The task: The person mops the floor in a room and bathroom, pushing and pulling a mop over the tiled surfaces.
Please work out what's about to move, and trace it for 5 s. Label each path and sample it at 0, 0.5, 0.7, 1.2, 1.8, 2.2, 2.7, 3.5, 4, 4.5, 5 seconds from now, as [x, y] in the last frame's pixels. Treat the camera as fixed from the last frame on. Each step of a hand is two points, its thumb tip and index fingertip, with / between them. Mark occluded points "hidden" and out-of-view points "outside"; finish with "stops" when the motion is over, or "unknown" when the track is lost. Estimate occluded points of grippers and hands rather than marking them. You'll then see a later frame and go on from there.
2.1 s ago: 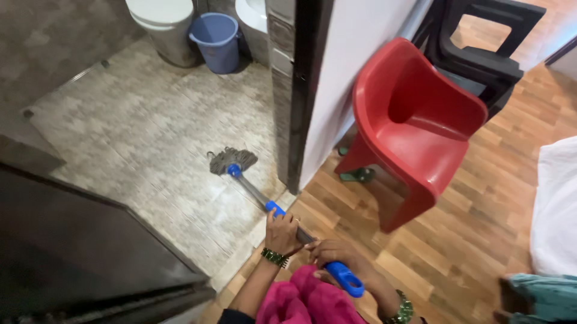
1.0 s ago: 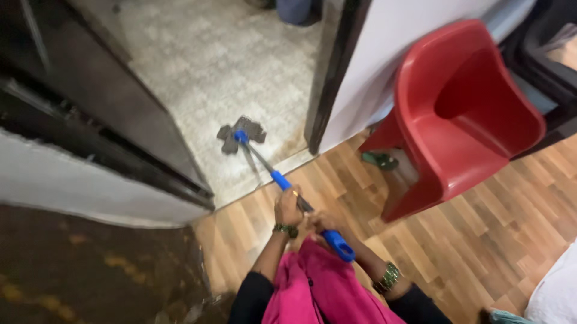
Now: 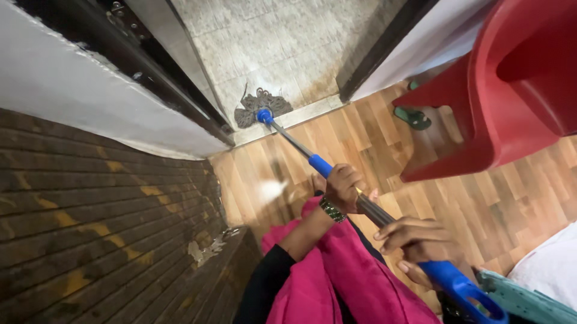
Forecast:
string mop with blue and steel handle: [320, 166] [309, 120] [288, 81] [243, 34] [258, 80] [283, 174] [284, 199] [237, 73] [247, 81] [303, 187] [313, 176]
left hand: [374, 189]/[360, 191] [359, 143]/[346, 147] [328, 104]/[322, 105] [266, 82]/[256, 73] [291, 114]/[283, 114] [328, 227]/[319, 234] [332, 269]/[330, 278] [292, 130]/[283, 135] [288, 117]/[277, 119] [341, 265]/[331, 268] [336, 269]/[332, 266]
right hand: [400, 260]/[412, 261] [377, 192]/[390, 187] [341, 141]/[350, 136] [268, 92]/[249, 79] [282, 125]/[266, 111] [305, 215]/[292, 209] [304, 249]/[302, 240] [258, 119]/[255, 112] [265, 120]/[264, 112] [311, 237]/[306, 228] [316, 226]/[318, 220]

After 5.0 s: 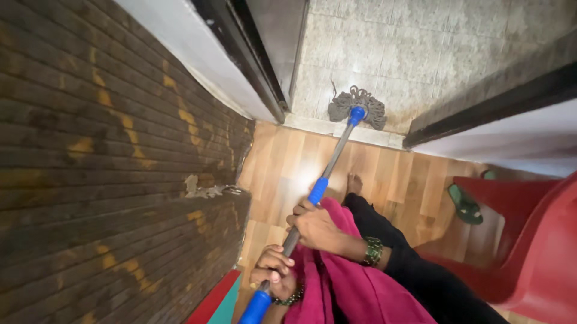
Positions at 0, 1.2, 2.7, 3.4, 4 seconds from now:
string mop with blue and steel handle: [317, 191] [367, 122] [420, 78] [360, 142] [309, 203]
left hand: [275, 278]/[275, 273] [349, 176]/[343, 171] [398, 121]/[397, 122] [326, 194]/[317, 195] [298, 290]/[290, 292]
right hand: [290, 231]/[296, 228] [337, 155]/[345, 150] [391, 121]/[393, 112] [323, 161]/[329, 157] [292, 245]/[295, 239]

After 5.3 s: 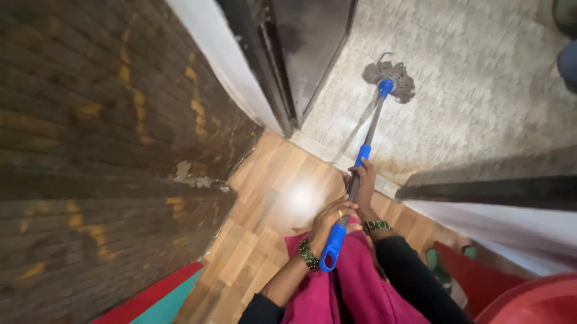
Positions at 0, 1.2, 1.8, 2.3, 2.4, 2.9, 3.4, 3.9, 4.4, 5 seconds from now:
string mop with blue and steel handle: [362, 156] [279, 219] [349, 99] [357, 32] [353, 22] [347, 27] [355, 111] [326, 194] [360, 134] [378, 89]
left hand: [359, 227]/[353, 217] [270, 293]/[264, 299] [342, 153]/[336, 156] [345, 84]/[347, 77] [339, 73]/[345, 65] [326, 79]/[341, 68] [345, 171]/[363, 146] [340, 244]/[335, 240] [361, 184]/[353, 177] [358, 129]/[367, 112]
right hand: [346, 173]/[353, 170] [264, 240]/[270, 238] [326, 130]/[333, 124] [343, 92]/[357, 69] [334, 96]/[354, 71] [312, 78]/[324, 67] [327, 175]/[343, 167] [277, 314]/[291, 314] [316, 220]/[328, 220] [333, 131]/[337, 133]

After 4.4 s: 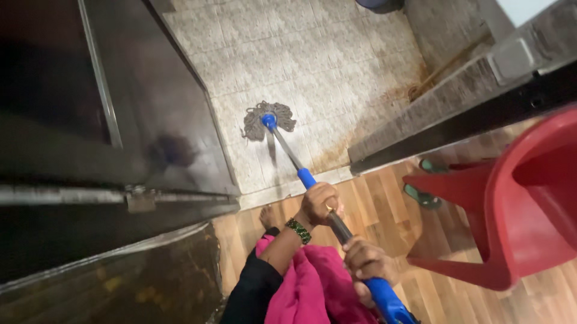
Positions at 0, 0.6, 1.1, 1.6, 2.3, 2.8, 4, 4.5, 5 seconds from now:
string mop with blue and steel handle: [307, 178] [277, 126] [334, 227] [368, 281] [310, 127] [335, 182] [371, 175] [356, 151] [380, 273]
left hand: [341, 204]/[331, 206] [291, 160]/[285, 143] [368, 265]/[360, 249] [409, 318]/[387, 314] [318, 159]/[316, 150] [346, 218]/[344, 201] [371, 206]/[368, 203] [358, 188]/[358, 177] [398, 313]/[400, 298]
right hand: [355, 285]/[361, 274] [281, 188]/[286, 187] outside outside [297, 191]/[305, 192] [325, 260]/[331, 264] [345, 247]/[356, 252] [328, 220]/[339, 215] outside

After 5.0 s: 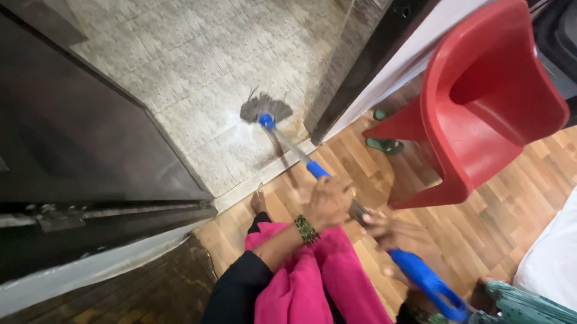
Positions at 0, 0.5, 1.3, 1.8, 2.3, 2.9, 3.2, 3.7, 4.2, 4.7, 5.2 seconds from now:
string mop with blue and steel handle: [317, 171] [303, 179] [236, 87] [275, 148] [318, 226] [329, 232] [329, 245] [331, 263] [275, 181] [194, 112] [216, 140]
left hand: [352, 208]/[349, 195] [348, 208]/[336, 209] [254, 129]/[253, 122] [313, 183]/[307, 177] [384, 246]/[373, 241] [385, 263]/[378, 258] [384, 280]/[381, 276] [374, 305]/[381, 296] [312, 207]/[314, 199] [229, 136]/[224, 134] [252, 162]/[244, 160]
right hand: [380, 269]/[383, 251] [357, 266]/[366, 267] [229, 157]/[237, 143] [303, 222]/[309, 202] [443, 305]/[436, 296] [446, 320]/[442, 317] outside outside [339, 239]/[342, 241] [224, 163]/[224, 157] [250, 207]/[250, 185]

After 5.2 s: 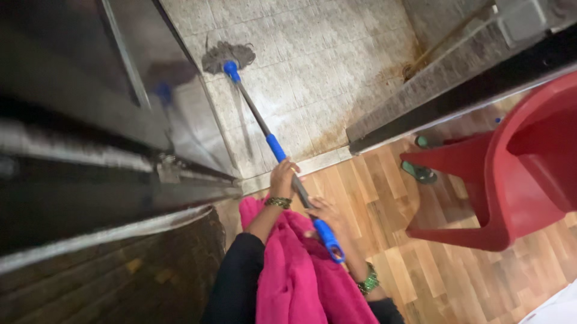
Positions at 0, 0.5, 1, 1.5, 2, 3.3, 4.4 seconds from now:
string mop with blue and steel handle: [276, 148] [341, 250] [293, 155] [235, 103] [299, 119] [323, 207] [325, 187]
left hand: [304, 176]/[296, 172] [387, 268]/[377, 271] [327, 176]/[319, 173] [275, 123]/[267, 122] [343, 148]/[327, 147] [347, 233]/[337, 235] [357, 220]/[350, 195]
right hand: [302, 232]/[307, 209] outside [357, 255]/[368, 253] [249, 195]/[263, 188] [436, 281]/[422, 267] outside [365, 295]/[372, 304]

